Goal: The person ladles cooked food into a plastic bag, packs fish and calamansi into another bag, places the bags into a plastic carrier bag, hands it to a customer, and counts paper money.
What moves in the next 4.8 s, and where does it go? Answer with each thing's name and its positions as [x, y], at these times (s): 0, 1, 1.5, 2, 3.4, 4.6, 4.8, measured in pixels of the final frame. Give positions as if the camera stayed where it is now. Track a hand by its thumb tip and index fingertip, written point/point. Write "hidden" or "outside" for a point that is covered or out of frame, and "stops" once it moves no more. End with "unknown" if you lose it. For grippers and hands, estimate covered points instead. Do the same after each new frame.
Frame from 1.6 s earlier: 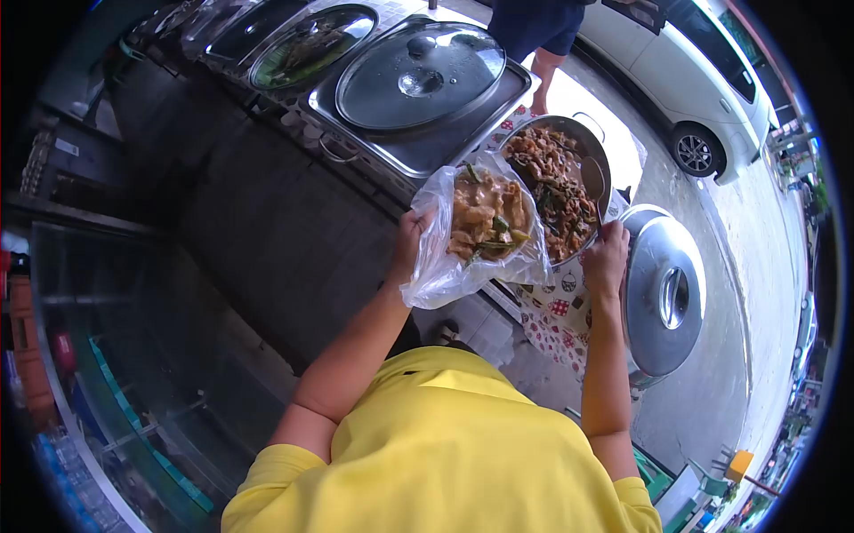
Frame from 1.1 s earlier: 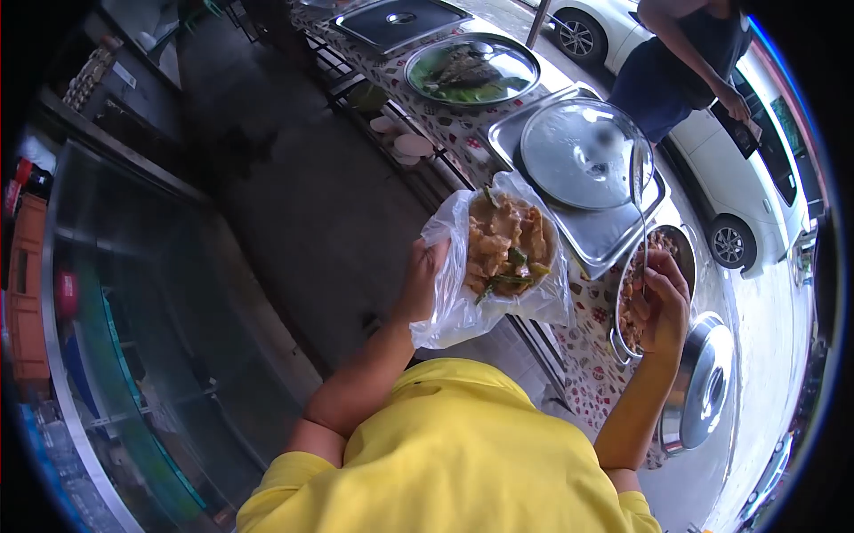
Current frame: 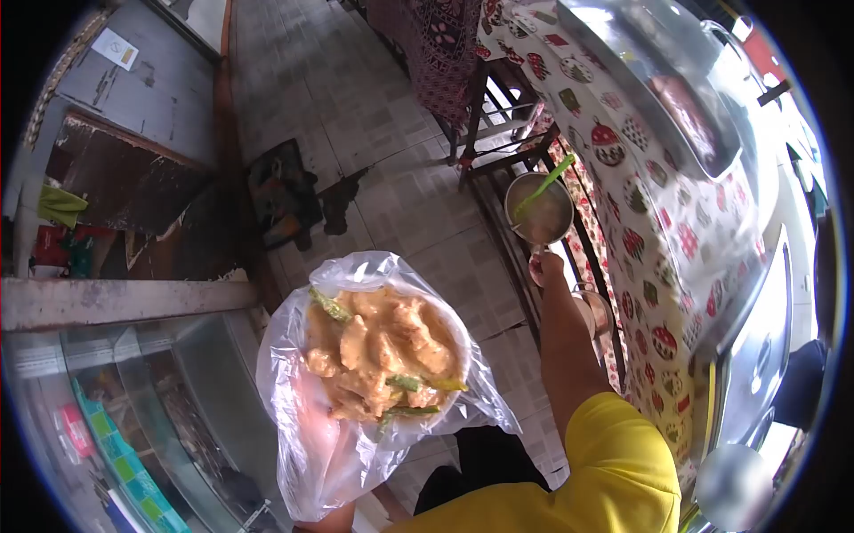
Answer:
right hand: [537, 258]/[538, 256] outside unknown

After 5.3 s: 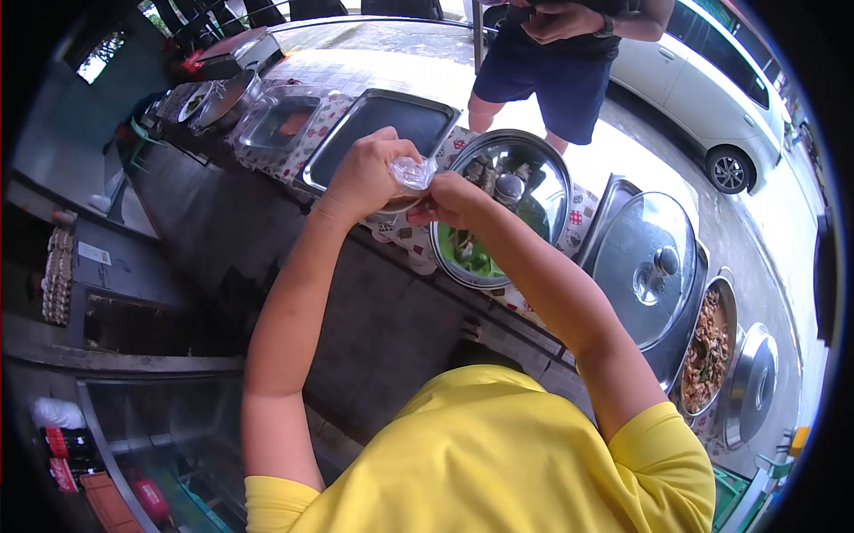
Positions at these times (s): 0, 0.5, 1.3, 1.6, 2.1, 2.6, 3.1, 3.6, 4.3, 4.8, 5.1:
clear plastic bag of meat stew: [408, 180] [367, 130] [382, 151] [374, 151] [373, 149] [376, 149] [355, 133] [278, 97] [312, 105] [330, 103] [309, 63]
small white bowl: [398, 201] [368, 170] stops
oval glass lid with knob: [645, 270] [645, 270] [648, 272] [726, 300] [716, 348] [716, 338] [705, 335] stops
left hand: [414, 177]/[413, 162] [356, 136]/[360, 124] [363, 131]/[365, 126] [354, 129]/[355, 126] [353, 131]/[352, 128] [352, 135]/[351, 132] [352, 131]/[354, 128] [312, 103]/[322, 97] [370, 139]/[378, 112] [379, 131]/[378, 124] [373, 89]/[376, 83]
right hand: [415, 189]/[407, 194] [391, 159]/[397, 163] [663, 254]/[674, 248] [751, 302]/[754, 288] [727, 352]/[732, 341] [727, 341]/[730, 331] [570, 184]/[563, 173] [342, 113]/[352, 105] [336, 107]/[342, 107] [383, 97]/[391, 96] [395, 127]/[396, 128]

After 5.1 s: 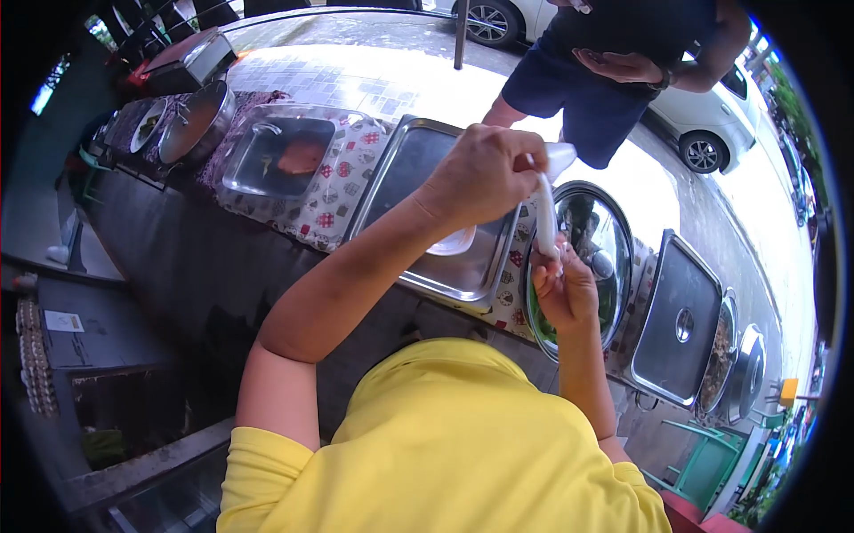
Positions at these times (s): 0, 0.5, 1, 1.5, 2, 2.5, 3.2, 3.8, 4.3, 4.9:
clear plastic bag of meat stew: [547, 180] [463, 264] [443, 229] [453, 222] [439, 219] [431, 219] [425, 226] [411, 212] stops
left hand: [537, 184]/[538, 174] [457, 235]/[472, 232] [446, 211]/[451, 205] [448, 203]/[447, 191] [445, 191]/[445, 188] [423, 193]/[422, 182] [406, 221]/[399, 200] [154, 253]/[152, 250] [134, 290]/[133, 292] [82, 228]/[80, 228]
right hand: [559, 244]/[551, 237] [488, 213]/[492, 208] [454, 226]/[459, 220] [437, 220]/[446, 193] [439, 210]/[446, 199] [433, 210]/[438, 201] [425, 210]/[427, 201] [157, 232]/[153, 230] [85, 211]/[84, 211] [75, 192]/[75, 192]

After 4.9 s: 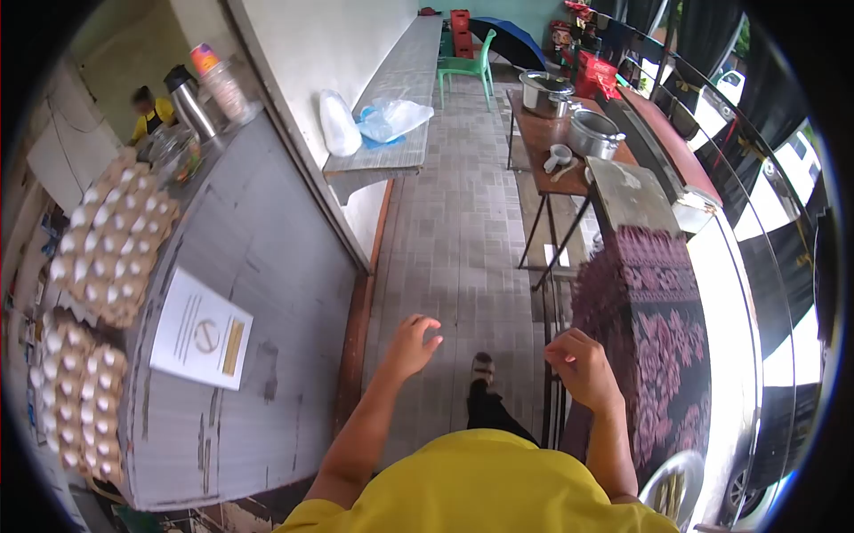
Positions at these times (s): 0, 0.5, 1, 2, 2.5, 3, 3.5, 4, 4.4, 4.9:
clear plastic bag: hidden hidden hidden [342, 161] [358, 406] outside hidden hidden hidden hidden
left hand: [437, 341]/[433, 328] [364, 202]/[362, 204] [326, 90]/[319, 93] [323, 159]/[340, 174] [369, 408]/[369, 413] outside unknown
right hand: [552, 356]/[553, 352] [429, 121]/[423, 119] [363, 75]/[359, 74] [341, 168]/[333, 168] [335, 415]/[349, 436] outside unknown

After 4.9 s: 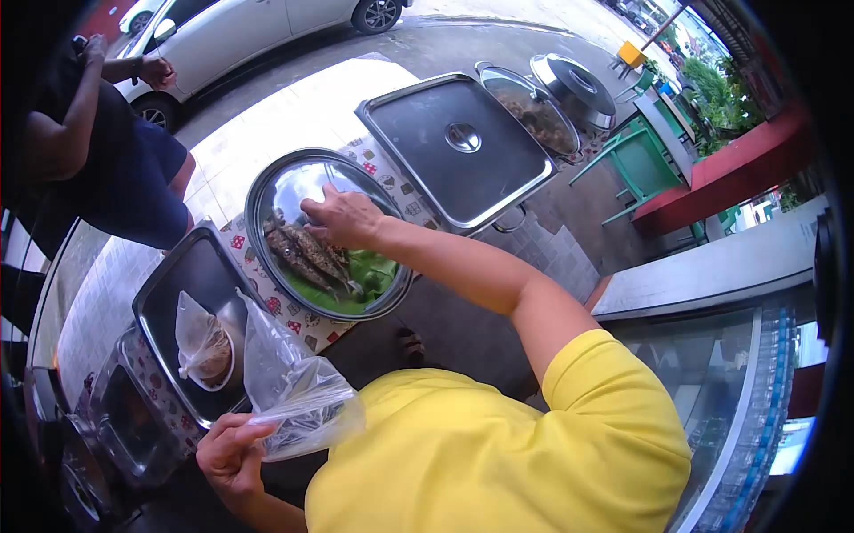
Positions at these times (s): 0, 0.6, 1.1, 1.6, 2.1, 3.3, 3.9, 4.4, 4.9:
oval glass lid with knob: [330, 233] [460, 134] [465, 146] stops
clear plastic bag: [294, 386] [339, 379] [393, 273] [371, 217] [337, 186] [331, 199] [309, 198] [287, 180] [299, 153]
whole fried fish: [330, 253] [330, 253] [330, 253] [330, 253] [330, 253] [333, 205] [333, 197] [304, 172] [317, 162]
left hand: [253, 449]/[263, 430] [306, 455]/[302, 419] [354, 338]/[344, 265] [339, 263]/[324, 193] [351, 226]/[331, 172] [306, 258]/[318, 259] [256, 152]/[275, 158] [220, 150]/[229, 159] [240, 109]/[242, 137]
right hand: [308, 232]/[308, 208] [453, 105]/[456, 91] [460, 125]/[464, 112] [475, 132]/[467, 122] [317, 199]/[314, 193] [330, 146]/[336, 139] [321, 179]/[302, 190] [330, 149]/[322, 148] [358, 81]/[358, 81]

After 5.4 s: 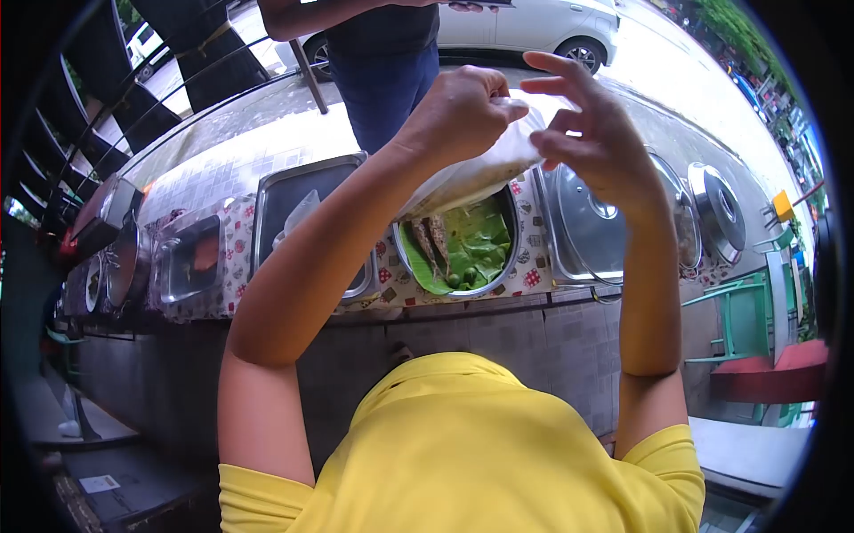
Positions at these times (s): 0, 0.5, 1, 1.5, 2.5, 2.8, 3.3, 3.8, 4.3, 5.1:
clear plastic bag: [480, 167] [437, 210] [311, 203] [389, 164] [309, 125] [322, 137] [328, 144] [335, 148] [322, 167] [347, 187]
whole fried fish: [470, 183] [448, 240] [310, 236] [392, 176] [306, 149] [317, 162] [322, 169] [319, 165] [317, 162] [329, 173]
small green calamansi: hidden hidden hidden hidden hidden [454, 188] [319, 122] [337, 148] [354, 167] [374, 167]
left hand: [529, 108]/[503, 101] [446, 186]/[409, 117] [329, 169]/[325, 160] [366, 139]/[361, 137] [308, 108]/[294, 122] [327, 120]/[314, 141] [326, 129]/[334, 132] [330, 142]/[337, 151] [352, 182]/[349, 175] [354, 199]/[347, 206]
right hand: [539, 131]/[536, 70] [410, 152]/[380, 148] [318, 123]/[311, 121] [442, 199]/[441, 190] [447, 196]/[444, 182] [451, 192]/[450, 181] [325, 116]/[322, 119] [339, 145]/[339, 145] [362, 162]/[354, 160] [377, 160]/[375, 161]

